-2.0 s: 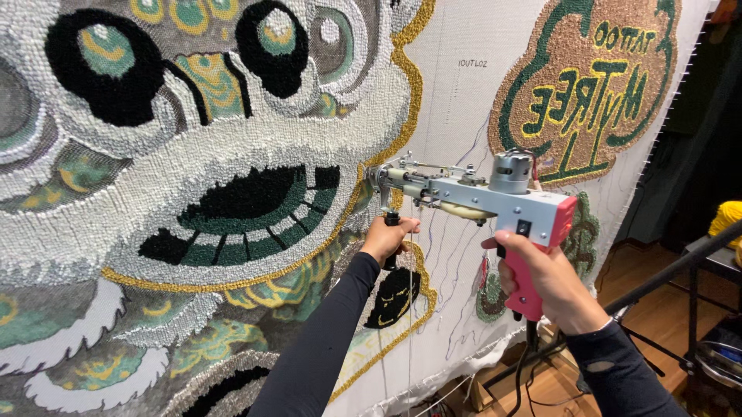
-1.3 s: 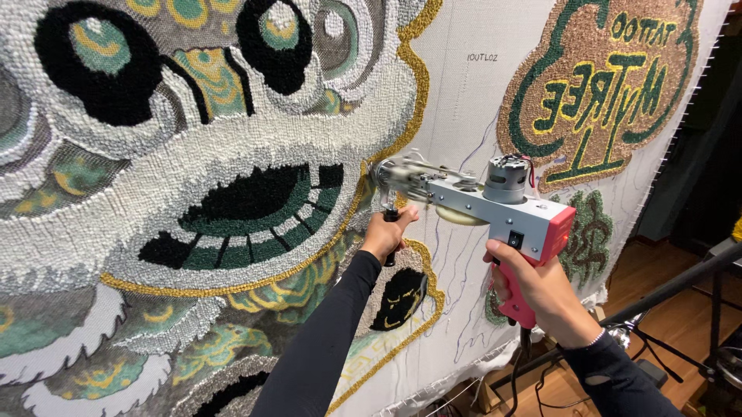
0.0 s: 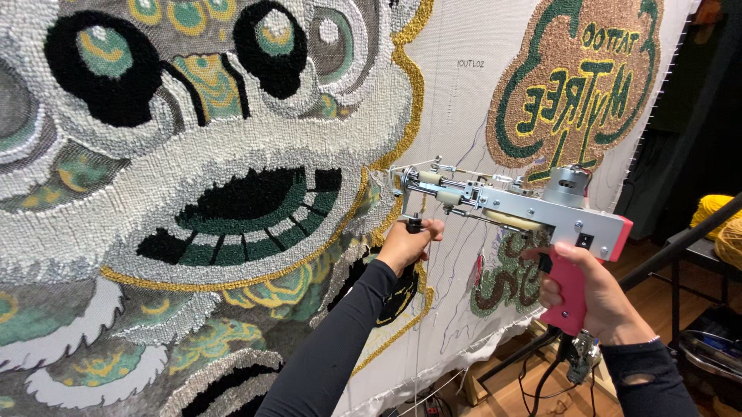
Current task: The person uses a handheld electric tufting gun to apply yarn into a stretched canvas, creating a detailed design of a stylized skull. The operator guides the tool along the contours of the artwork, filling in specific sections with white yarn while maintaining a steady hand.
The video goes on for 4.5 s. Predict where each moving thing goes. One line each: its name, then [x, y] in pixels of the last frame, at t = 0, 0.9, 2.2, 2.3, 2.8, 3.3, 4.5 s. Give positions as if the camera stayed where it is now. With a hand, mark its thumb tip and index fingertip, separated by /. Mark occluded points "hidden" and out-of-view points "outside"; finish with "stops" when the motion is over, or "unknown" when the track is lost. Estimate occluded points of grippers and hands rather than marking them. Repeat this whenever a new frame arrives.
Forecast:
pink and silver tufting gun: [536, 215] [519, 212] [472, 202] [472, 203] [524, 210] [534, 216] [473, 205]
left hand: [440, 225]/[439, 229] [426, 224]/[429, 230] [404, 203]/[405, 207] [404, 205]/[406, 206] [426, 218]/[433, 220] [435, 228]/[441, 230] [408, 210]/[407, 213]
right hand: [559, 248]/[525, 254] [536, 241]/[510, 252] [479, 234]/[483, 251] [480, 236]/[478, 253] [540, 242]/[511, 249] [551, 247]/[520, 254] [479, 236]/[474, 252]

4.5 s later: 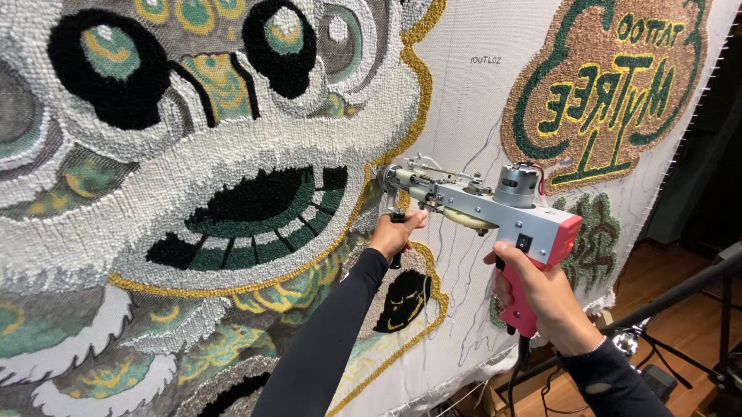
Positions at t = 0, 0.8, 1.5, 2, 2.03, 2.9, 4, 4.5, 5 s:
pink and silver tufting gun: [493, 213] [510, 212] [565, 228] [589, 229] [588, 229] [560, 242] [547, 241] stops
left hand: [423, 215]/[422, 218] [430, 217]/[433, 214] [456, 225]/[463, 229] [413, 191]/[393, 181] [407, 189]/[390, 178] [402, 202]/[396, 197] [453, 243]/[449, 241] [453, 244]/[452, 248] [448, 248]/[445, 252]
right hand: [500, 248]/[494, 264] [517, 249]/[501, 257] [588, 265]/[549, 265] [613, 273]/[566, 270] [613, 273]/[568, 270] [582, 282]/[550, 284] [573, 276]/[537, 281] [576, 272]/[540, 279] [571, 270]/[537, 278]

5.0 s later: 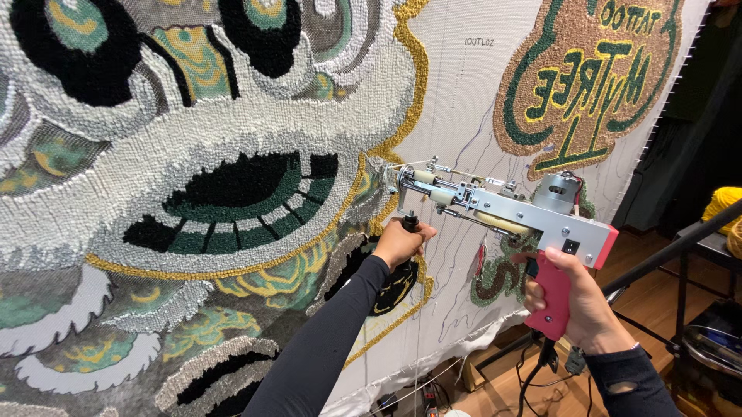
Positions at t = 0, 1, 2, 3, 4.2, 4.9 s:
pink and silver tufting gun: [527, 220] [478, 197] [485, 193] [547, 214] [494, 205] [470, 204]
left hand: [432, 232]/[429, 235] [410, 199]/[407, 204] [410, 193]/[407, 194] [445, 216]/[446, 220] [421, 208]/[421, 212] [400, 200]/[398, 205]
right hand: [551, 251]/[518, 260] [488, 229]/[472, 241] [491, 224]/[481, 243] [567, 250]/[529, 254] [506, 238]/[502, 254] [472, 236]/[463, 250]

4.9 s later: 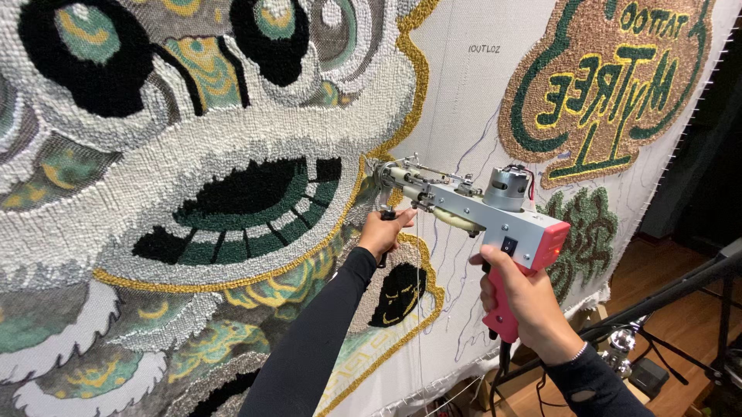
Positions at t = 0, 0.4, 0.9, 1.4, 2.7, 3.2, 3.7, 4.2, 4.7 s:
pink and silver tufting gun: [483, 217] [483, 212] [487, 211] [505, 216] [548, 216] [514, 230] [508, 255] [541, 226] [564, 226]
white yarn strand: [415, 313] [415, 313] [415, 313] [415, 313] [534, 333] [559, 354] [588, 377] [407, 305] [407, 305]
left hand: [411, 211]/[409, 215] [411, 207]/[410, 217] [413, 203]/[414, 216] [429, 215]/[431, 215] [439, 216]/[443, 221] [419, 226]/[423, 224] [413, 239]/[413, 233] [431, 232]/[436, 233] [456, 226]/[454, 234]
right hand: [487, 251]/[477, 264] [488, 247]/[483, 265] [491, 248]/[483, 264] [511, 254]/[507, 266] [589, 365]/[614, 373] unknown

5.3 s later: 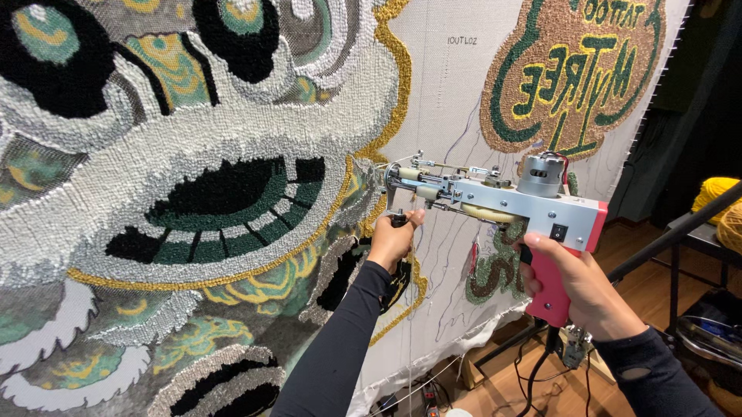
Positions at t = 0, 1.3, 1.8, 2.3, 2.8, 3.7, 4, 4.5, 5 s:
pink and silver tufting gun: [515, 207] [466, 199] [465, 197] [454, 199] [456, 201] [550, 209] [554, 218] [546, 236] [535, 253]
left hand: [423, 212]/[421, 219] [394, 197]/[394, 200] [395, 197]/[396, 193] [398, 191]/[395, 196] [397, 192]/[395, 189] [440, 206]/[443, 215] [430, 206]/[407, 193] [356, 183]/[349, 142] [354, 183]/[354, 155]
right hand: [530, 239]/[521, 249] [467, 237]/[467, 249] [467, 235]/[470, 247] [462, 235]/[464, 209] [463, 240]/[466, 214] [567, 251]/[536, 239] [568, 262]/[536, 249] [561, 275]/[532, 264] [552, 291]/[525, 281]

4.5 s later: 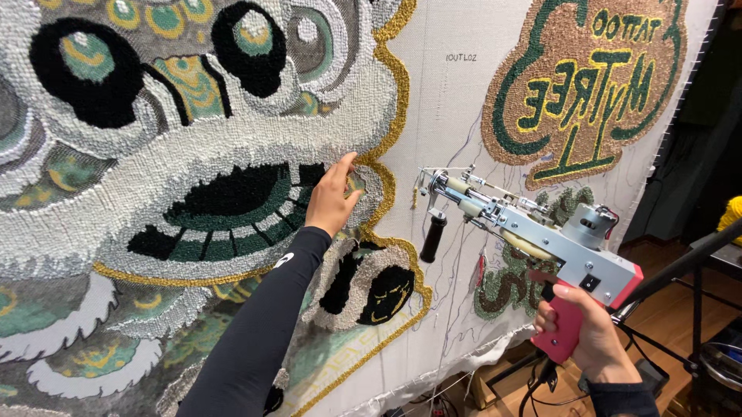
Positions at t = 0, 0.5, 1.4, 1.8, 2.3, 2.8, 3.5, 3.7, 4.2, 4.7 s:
pink and silver tufting gun: [547, 249] [536, 266] [541, 292] [518, 306] [511, 324] [493, 348] [417, 366] [407, 364] [78, 302] [6, 317]
white yarn strand: [446, 324] [446, 324] [446, 324] [446, 324] [446, 324] [446, 324] [446, 324] outside outside outside
left hand: [360, 191]/[353, 151] [357, 191]/[357, 164] [356, 230]/[355, 204] [431, 302]/[426, 282] [408, 319]/[414, 320] [389, 334]/[392, 332] [294, 376]/[315, 383] [275, 385]/[300, 384] outside/[14, 374] outside
right hand: [560, 289]/[533, 278] [551, 306]/[526, 294] [560, 333]/[526, 324] [548, 347]/[508, 342] [532, 360]/[502, 363] [518, 394]/[498, 376] outside/[378, 394] outside outside [540, 405]/outside

